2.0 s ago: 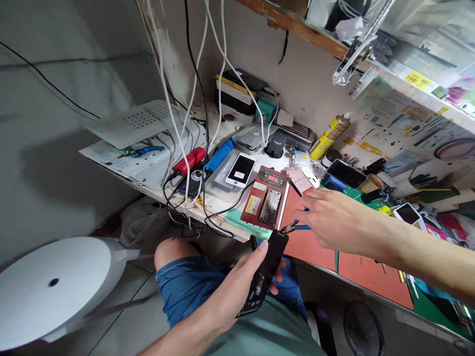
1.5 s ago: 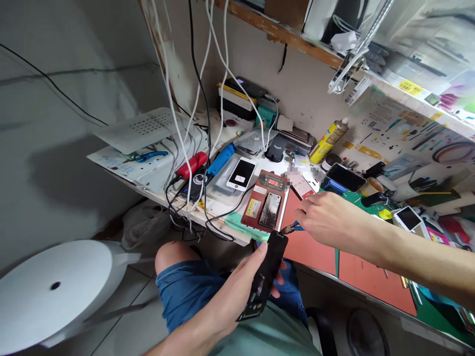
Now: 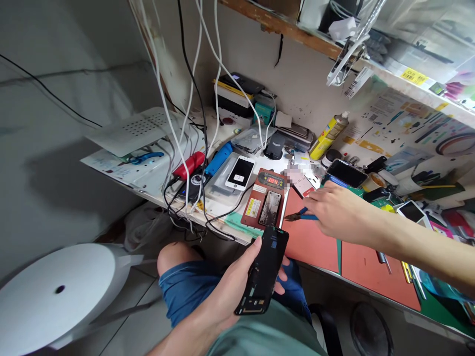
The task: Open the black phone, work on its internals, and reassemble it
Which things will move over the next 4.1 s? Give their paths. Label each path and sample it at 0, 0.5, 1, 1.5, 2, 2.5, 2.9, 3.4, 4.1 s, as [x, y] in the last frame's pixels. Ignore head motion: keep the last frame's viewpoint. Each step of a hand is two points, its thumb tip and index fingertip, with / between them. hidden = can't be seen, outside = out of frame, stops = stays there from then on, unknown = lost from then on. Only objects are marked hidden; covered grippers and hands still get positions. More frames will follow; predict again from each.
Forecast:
black phone screen assembly: [264, 271] [264, 272] [266, 271] [267, 268] [271, 257] [263, 268] [256, 265] [273, 258] [304, 233]
blue-handled cutting pliers: [301, 215] [301, 231] [299, 229] [297, 228] [292, 225] [302, 202] [344, 230] [356, 243] [360, 252]
left hand: [262, 235]/[287, 263] [256, 237]/[287, 261] [263, 240]/[284, 263] [264, 243]/[282, 259] [269, 243]/[278, 261] [262, 238]/[280, 257] [247, 233]/[280, 252] [265, 236]/[280, 235] [287, 269]/[290, 258]
right hand: [316, 212]/[312, 213] [294, 236]/[306, 225] [294, 236]/[302, 221] [297, 232]/[306, 223] [308, 215]/[308, 218] [317, 198]/[315, 198] [338, 232]/[348, 237] [352, 246]/[361, 247] [311, 247]/[312, 224]

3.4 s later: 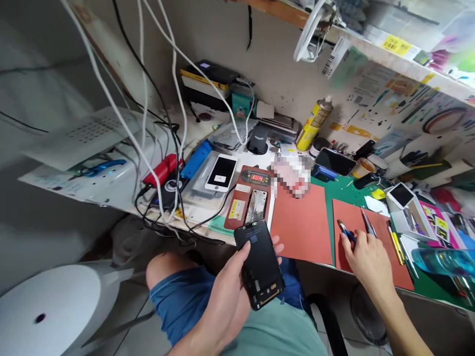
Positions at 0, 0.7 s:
black phone screen assembly: [260, 263] [294, 229]
blue-handled cutting pliers: [347, 232] [351, 243]
left hand: [249, 241]/[267, 237] [276, 272]/[282, 257]
right hand: [344, 236]/[353, 236] [302, 243]/[302, 220]

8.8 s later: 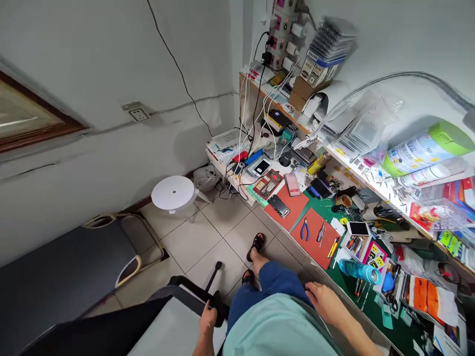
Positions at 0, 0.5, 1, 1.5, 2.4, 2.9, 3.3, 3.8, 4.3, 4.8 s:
black phone screen assembly: [279, 206] [278, 204] [275, 202] [263, 199] [262, 195] stops
right hand: [310, 293]/[305, 294] [279, 216]/[285, 205] [276, 215]/[283, 205] [259, 213]/[270, 206] [256, 207]/[269, 203] [254, 206]/[267, 202] stops

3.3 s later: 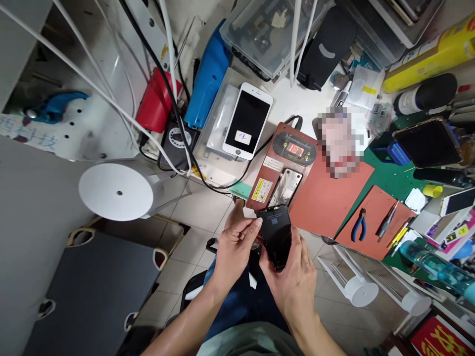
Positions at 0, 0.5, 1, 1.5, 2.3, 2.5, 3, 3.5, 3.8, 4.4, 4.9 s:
left hand: [262, 221]/[265, 231] [264, 225]/[261, 237] [264, 225]/[262, 237] [263, 226]/[262, 237] [264, 225]/[261, 238] [262, 226]/[262, 240] [262, 227]/[258, 242] [267, 224]/[263, 238] [270, 222]/[268, 236] [266, 229]/[265, 242] [264, 228]/[262, 243]

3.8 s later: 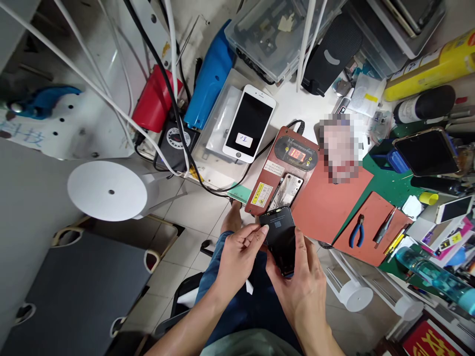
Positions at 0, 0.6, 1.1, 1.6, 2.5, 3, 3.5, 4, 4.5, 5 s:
black phone screen assembly: [280, 239] [277, 239] [277, 238] [274, 232] [277, 233] [274, 230] [273, 228] [273, 230] [274, 232] [275, 233]
left hand: [269, 228]/[266, 242] [265, 234]/[263, 248] [263, 233]/[260, 249] [261, 232]/[259, 247] [263, 233]/[260, 249] [260, 230]/[255, 247] [259, 229]/[254, 248] [260, 231]/[258, 247] [227, 234]/[239, 237] [234, 243]/[222, 237]
right hand: [273, 250]/[295, 226] [271, 255]/[290, 225] [273, 252]/[290, 226] [273, 250]/[286, 221] [277, 250]/[289, 223] [273, 247]/[285, 220] [273, 246]/[285, 219] [274, 247]/[285, 221] [274, 250]/[288, 222] [274, 250]/[288, 224]

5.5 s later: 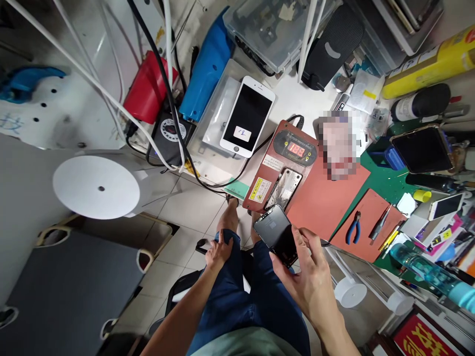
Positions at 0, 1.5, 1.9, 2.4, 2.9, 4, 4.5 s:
blue-handled cutting pliers: [354, 227] [354, 227] [354, 227] [354, 227] [354, 227] [357, 225] [346, 234]
left hand: [232, 237]/[219, 231] [232, 237]/[220, 234] [232, 236]/[219, 231] [232, 236]/[220, 230] [253, 234]/[266, 231] [272, 223]/[276, 223] [272, 223]/[276, 216]
right hand: [277, 252]/[289, 225] [282, 252]/[299, 229] [285, 250]/[302, 226] [284, 250]/[302, 225] [284, 250]/[301, 225] [354, 233]/[356, 232] [336, 234]/[331, 233]

